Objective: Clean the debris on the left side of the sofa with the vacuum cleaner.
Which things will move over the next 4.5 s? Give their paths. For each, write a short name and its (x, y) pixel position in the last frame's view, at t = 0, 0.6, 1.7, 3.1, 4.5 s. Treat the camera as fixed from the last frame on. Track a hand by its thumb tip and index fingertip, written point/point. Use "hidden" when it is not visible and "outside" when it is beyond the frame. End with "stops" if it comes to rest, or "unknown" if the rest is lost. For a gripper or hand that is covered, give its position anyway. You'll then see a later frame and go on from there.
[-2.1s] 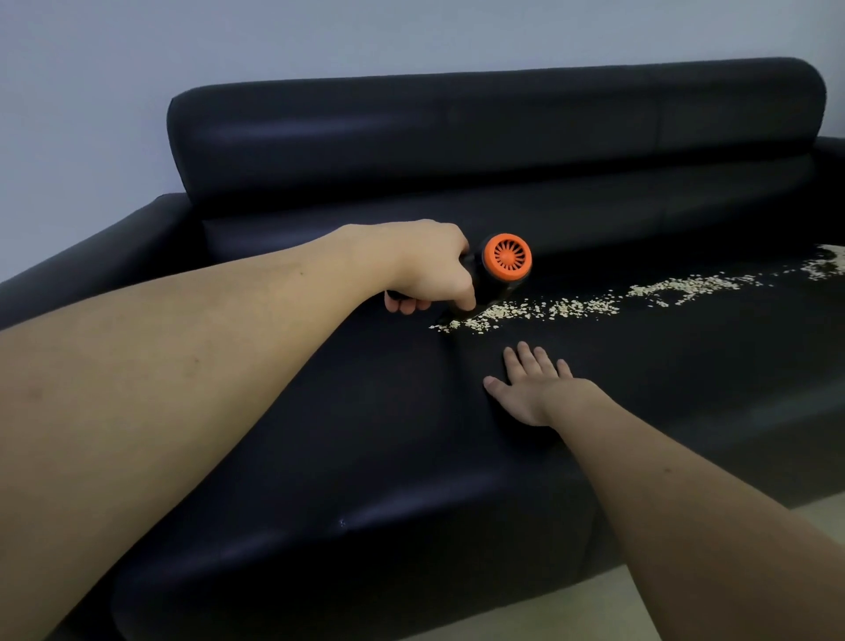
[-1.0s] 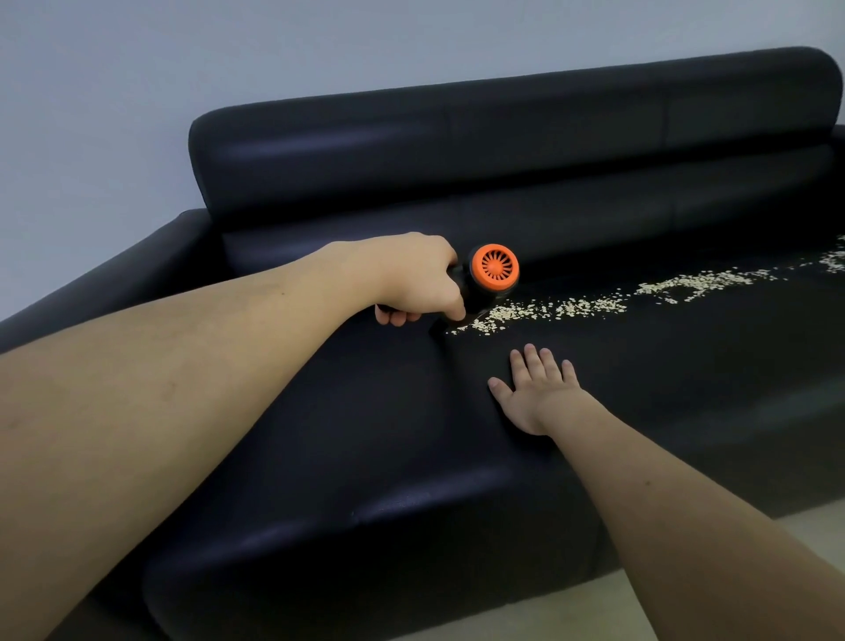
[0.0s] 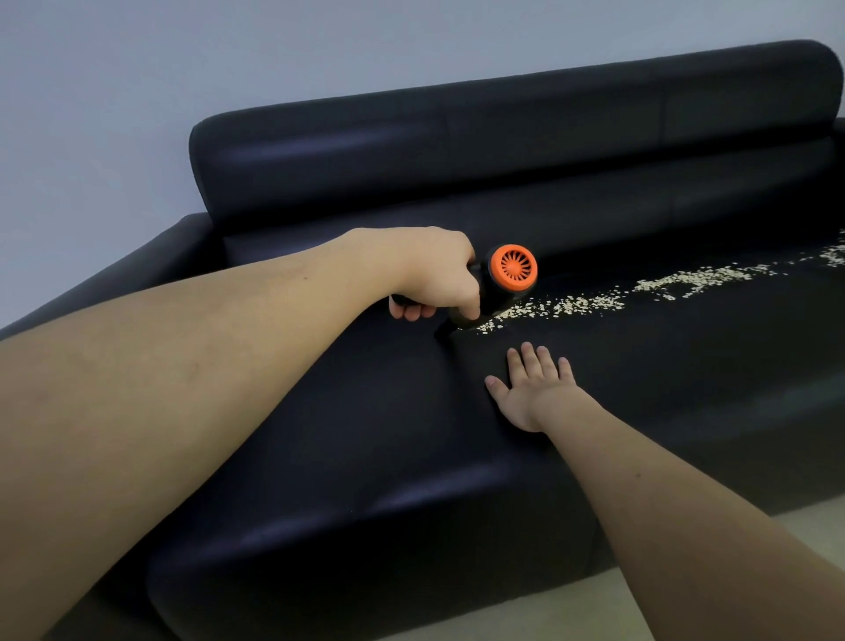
black and orange handheld vacuum: (498, 282) (506, 267) (503, 275) (532, 272) (533, 262)
left hand: (471, 305)/(451, 292) (481, 294)/(463, 282) (478, 299)/(459, 286) (505, 298)/(485, 284) (512, 291)/(495, 277)
right hand: (490, 374)/(514, 347) (488, 375)/(515, 347) (489, 375)/(514, 348) (491, 376)/(515, 349) (528, 366)/(546, 334)

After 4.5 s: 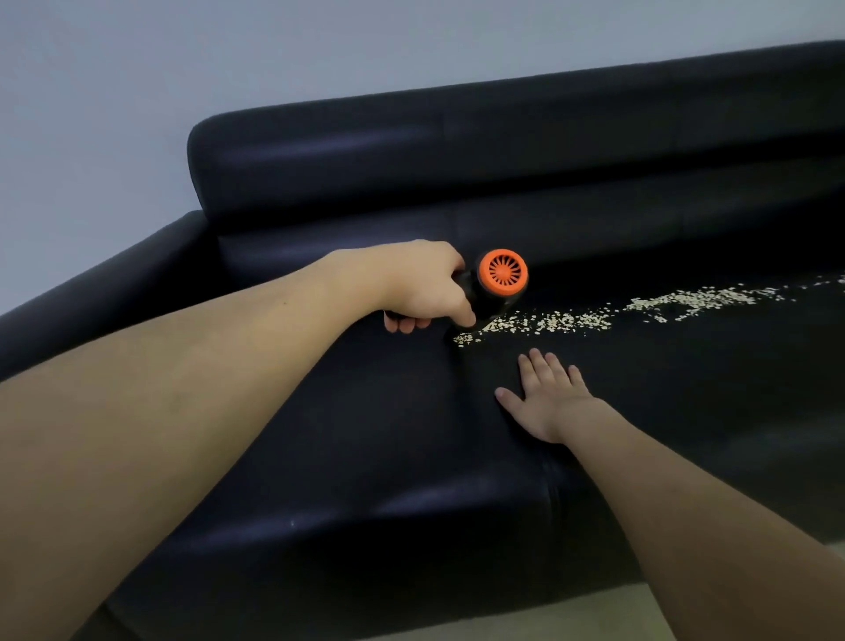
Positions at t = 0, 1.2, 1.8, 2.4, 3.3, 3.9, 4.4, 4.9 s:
black and orange handheld vacuum: (491, 286) (496, 286) (519, 296) (506, 304) (483, 281) (488, 281) (480, 282) (462, 285)
left hand: (469, 315)/(452, 299) (474, 315)/(457, 303) (494, 324)/(474, 309) (483, 330)/(462, 317) (472, 308)/(457, 291) (478, 306)/(472, 280) (463, 309)/(465, 283) (450, 311)/(445, 287)

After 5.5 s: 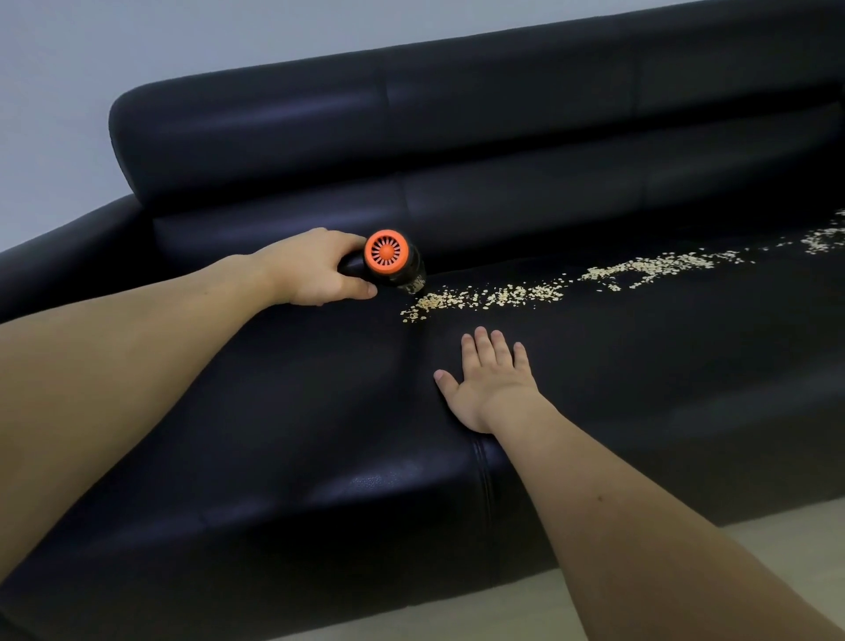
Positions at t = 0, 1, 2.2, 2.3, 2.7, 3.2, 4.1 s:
black and orange handheld vacuum: (392, 260) (364, 292) (366, 305) (362, 303) (345, 309) (341, 320) (320, 315)
left hand: (376, 288)/(377, 262) (344, 321)/(335, 300) (334, 323)/(341, 305) (329, 322)/(334, 303) (312, 328)/(316, 309) (308, 341)/(318, 319) (289, 339)/(296, 312)

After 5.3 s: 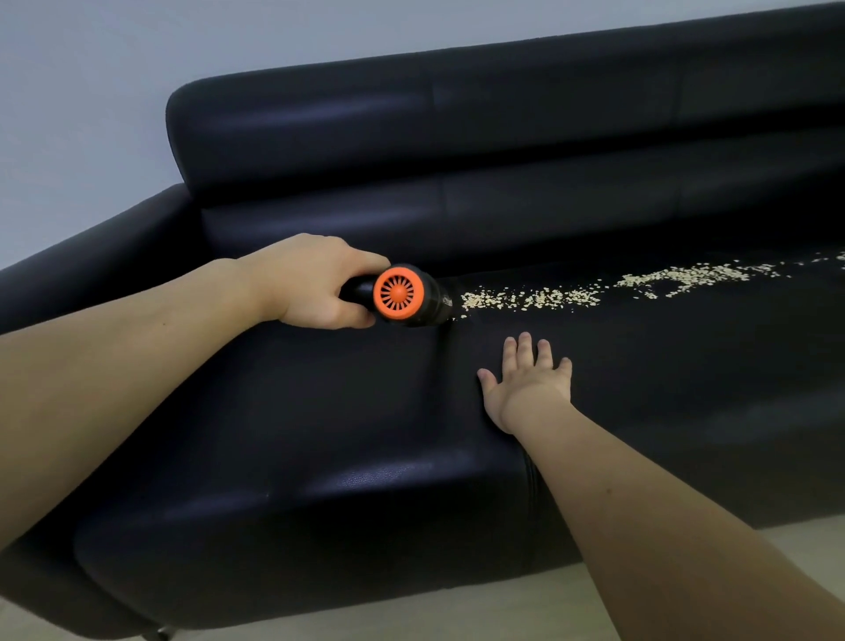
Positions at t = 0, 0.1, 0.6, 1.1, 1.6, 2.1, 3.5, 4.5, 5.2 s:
black and orange handheld vacuum: (407, 296) (403, 302) (401, 300) (407, 299) (401, 302) (423, 272) (479, 214) (525, 214) (527, 226)
left hand: (374, 318)/(377, 299) (369, 325)/(367, 307) (367, 324)/(366, 303) (372, 324)/(373, 301) (365, 324)/(371, 303) (393, 298)/(400, 274) (453, 231)/(457, 216) (498, 227)/(499, 205) (506, 231)/(508, 212)

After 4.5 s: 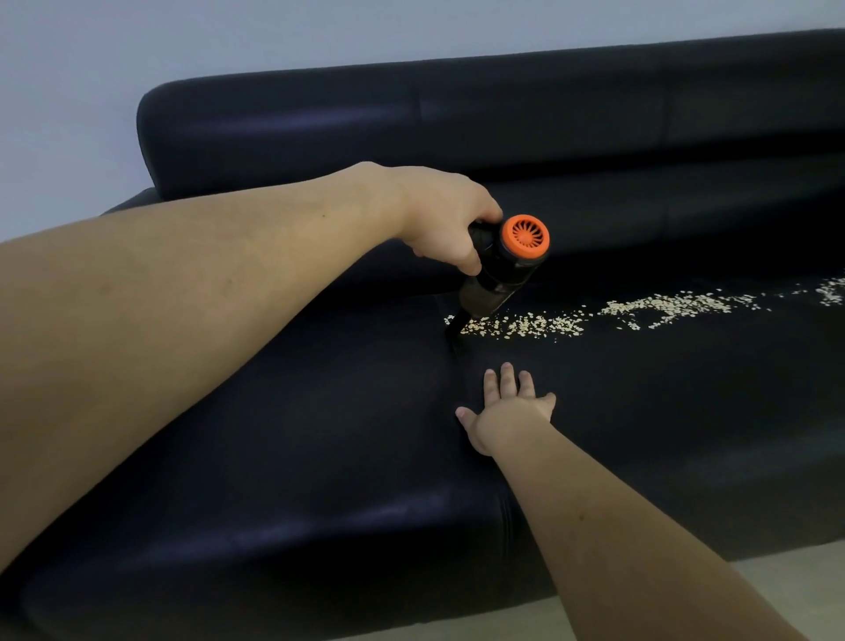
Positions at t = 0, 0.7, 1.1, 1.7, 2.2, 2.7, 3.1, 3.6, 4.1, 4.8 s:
black and orange handheld vacuum: (506, 259) (508, 268) (505, 270) (508, 268) (521, 270) (541, 277) (526, 278) (515, 281) (509, 283) (522, 291)
left hand: (479, 271)/(479, 250) (487, 271)/(490, 252) (483, 271)/(487, 250) (489, 267)/(494, 245) (502, 269)/(504, 248) (519, 274)/(518, 254) (504, 277)/(502, 257) (492, 279)/(493, 260) (485, 283)/(485, 263) (500, 289)/(500, 268)

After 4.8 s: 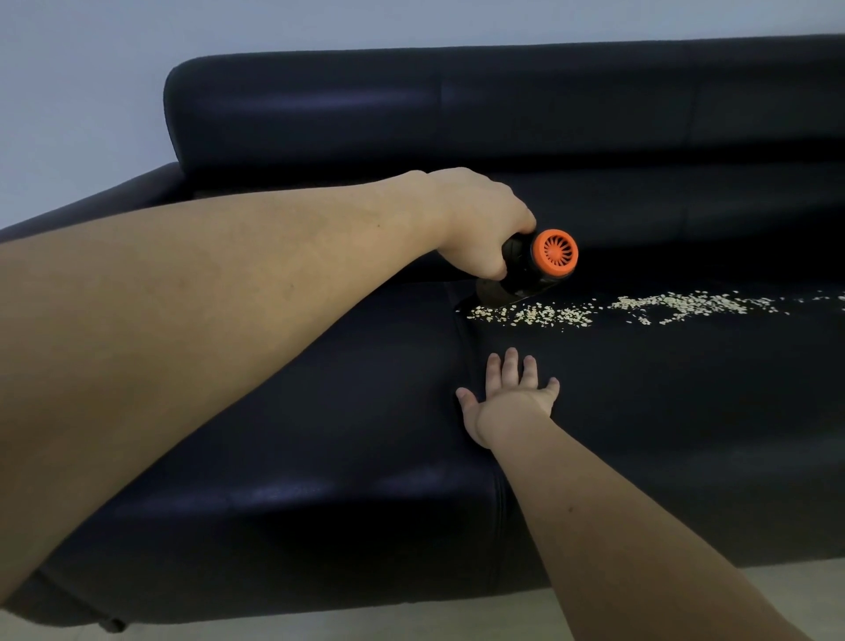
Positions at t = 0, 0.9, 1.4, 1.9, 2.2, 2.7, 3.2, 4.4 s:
black and orange handheld vacuum: (531, 267) (533, 276) (548, 274) (554, 273) (554, 270) (569, 269) (589, 273) (561, 246)
left hand: (508, 263)/(510, 242) (507, 268)/(509, 251) (523, 268)/(524, 248) (527, 265)/(529, 245) (531, 262)/(537, 241) (549, 258)/(553, 238) (569, 264)/(574, 242) (542, 250)/(538, 226)
right hand: (464, 387)/(498, 353) (463, 386)/(497, 352) (463, 387)/(498, 352) (463, 388)/(498, 353) (463, 389)/(497, 353) (463, 388)/(497, 352) (463, 386)/(495, 351) (534, 398)/(547, 354)

